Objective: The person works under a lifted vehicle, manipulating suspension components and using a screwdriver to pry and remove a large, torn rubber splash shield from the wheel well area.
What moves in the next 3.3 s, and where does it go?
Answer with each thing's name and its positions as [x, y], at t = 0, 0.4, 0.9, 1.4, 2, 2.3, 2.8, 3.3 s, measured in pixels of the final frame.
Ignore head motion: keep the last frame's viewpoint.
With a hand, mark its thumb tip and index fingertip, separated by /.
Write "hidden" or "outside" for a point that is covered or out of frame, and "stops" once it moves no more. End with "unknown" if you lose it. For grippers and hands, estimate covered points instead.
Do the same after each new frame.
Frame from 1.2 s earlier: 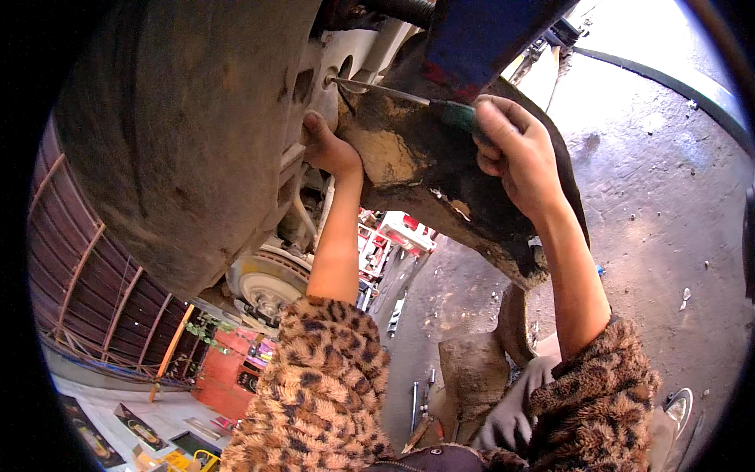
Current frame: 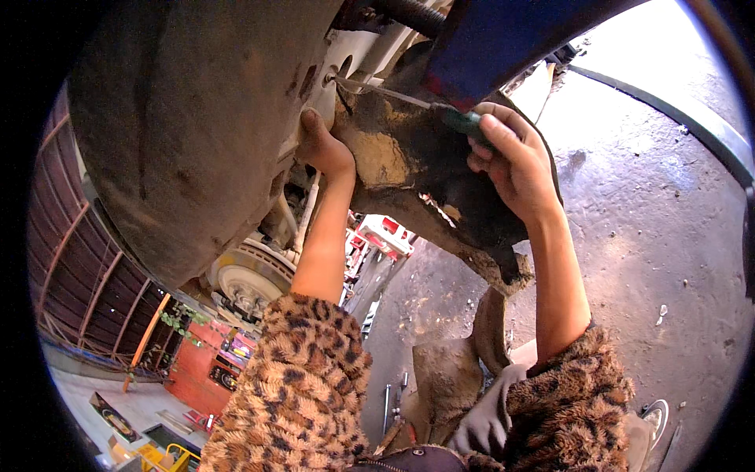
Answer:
green-handled screwdriver: [432, 107] [432, 104] [414, 87] [421, 77] [418, 75] [417, 74] [422, 69] [422, 71]
left hand: [306, 113]/[306, 110] [308, 109]/[306, 110] [329, 116]/[322, 116] [339, 135]/[333, 112] [332, 99]/[326, 94] [328, 101]/[317, 99] [334, 96]/[319, 90] [334, 90]/[326, 87]
right hand: [479, 119]/[468, 111] [471, 131]/[476, 106] [504, 93]/[499, 97] [515, 70]/[509, 74] [521, 64]/[510, 67] [518, 61]/[509, 74] [528, 47]/[514, 53] [526, 47]/[514, 55]

